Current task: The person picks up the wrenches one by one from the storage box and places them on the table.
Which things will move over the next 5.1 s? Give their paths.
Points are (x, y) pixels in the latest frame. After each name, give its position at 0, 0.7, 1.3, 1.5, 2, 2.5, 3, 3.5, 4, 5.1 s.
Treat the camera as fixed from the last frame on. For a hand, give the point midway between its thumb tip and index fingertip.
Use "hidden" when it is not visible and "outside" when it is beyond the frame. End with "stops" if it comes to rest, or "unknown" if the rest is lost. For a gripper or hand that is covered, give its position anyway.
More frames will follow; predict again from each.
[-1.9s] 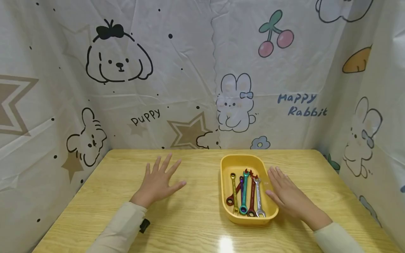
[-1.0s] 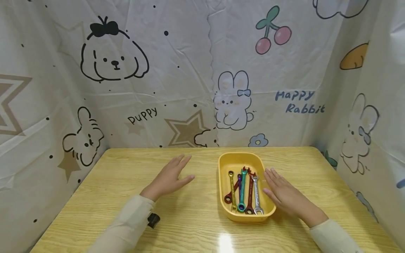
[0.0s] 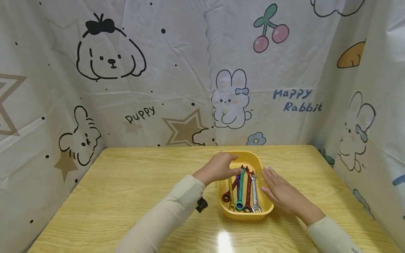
teal wrench: (241, 188) (241, 188) (241, 188) (241, 188) (241, 188) (241, 190) (242, 186) (242, 185) (243, 169) (202, 186)
left hand: (239, 164) (244, 174) (244, 177) (242, 179) (241, 180) (241, 181) (239, 182) (245, 180) (244, 166) (204, 180)

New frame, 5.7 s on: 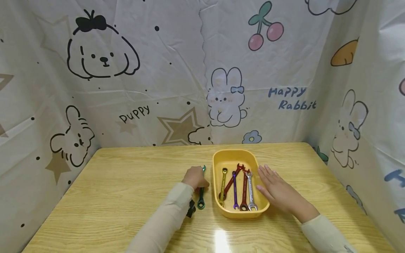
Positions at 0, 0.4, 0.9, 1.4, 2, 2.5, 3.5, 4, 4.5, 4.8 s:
purple wrench: (235, 190) (235, 190) (235, 190) (235, 190) (235, 190) (235, 190) (235, 190) (236, 191) (234, 183) (233, 178)
left hand: (204, 181) (203, 183) (203, 183) (202, 171) (229, 157) (241, 168) (235, 180) stops

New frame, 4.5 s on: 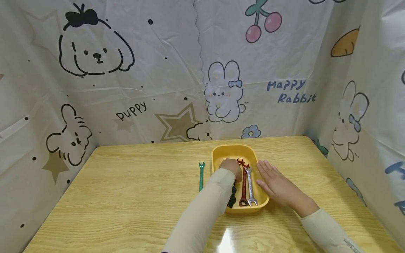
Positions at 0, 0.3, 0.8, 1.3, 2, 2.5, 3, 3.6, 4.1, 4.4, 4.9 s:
purple wrench: (233, 179) (232, 174) (229, 165) (191, 169) (191, 184) stops
left hand: (234, 176) (236, 174) (230, 161) (193, 165) (192, 177) (192, 176) (192, 176) (192, 175) (202, 156) (217, 148) (237, 154)

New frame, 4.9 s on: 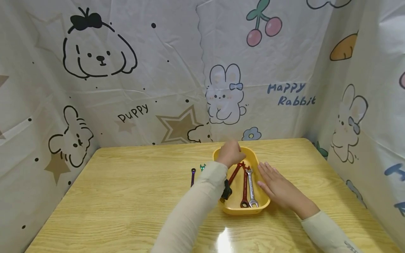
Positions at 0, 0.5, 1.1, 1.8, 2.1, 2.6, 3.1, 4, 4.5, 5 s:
red wrench: (245, 186) (245, 186) (245, 186) (245, 188) (245, 188) (242, 186) (241, 185) (240, 176) (236, 162) (205, 157)
left hand: (238, 155) (244, 170) (244, 179) (245, 181) (244, 184) (241, 182) (239, 182) (240, 172) (233, 160) (206, 160)

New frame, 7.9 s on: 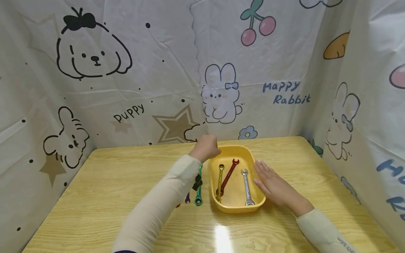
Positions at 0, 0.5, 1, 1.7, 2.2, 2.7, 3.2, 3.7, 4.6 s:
gold wrench: (220, 183) (220, 183) hidden hidden hidden (225, 169) (187, 167) (168, 184) (169, 186)
left hand: (215, 149) (225, 157) (224, 163) (224, 169) (225, 171) (224, 163) (188, 163) (171, 173) (172, 176)

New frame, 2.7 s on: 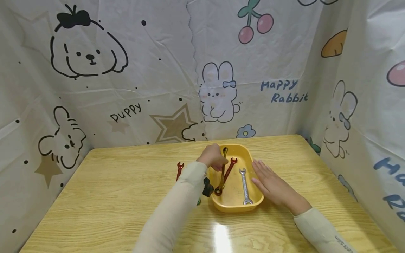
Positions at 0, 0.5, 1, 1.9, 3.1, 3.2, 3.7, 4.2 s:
gold wrench: (223, 169) (185, 167) (166, 184) stops
left hand: (222, 162) (186, 163) (169, 173) (170, 176) (170, 175) (170, 174) (201, 156) (224, 158)

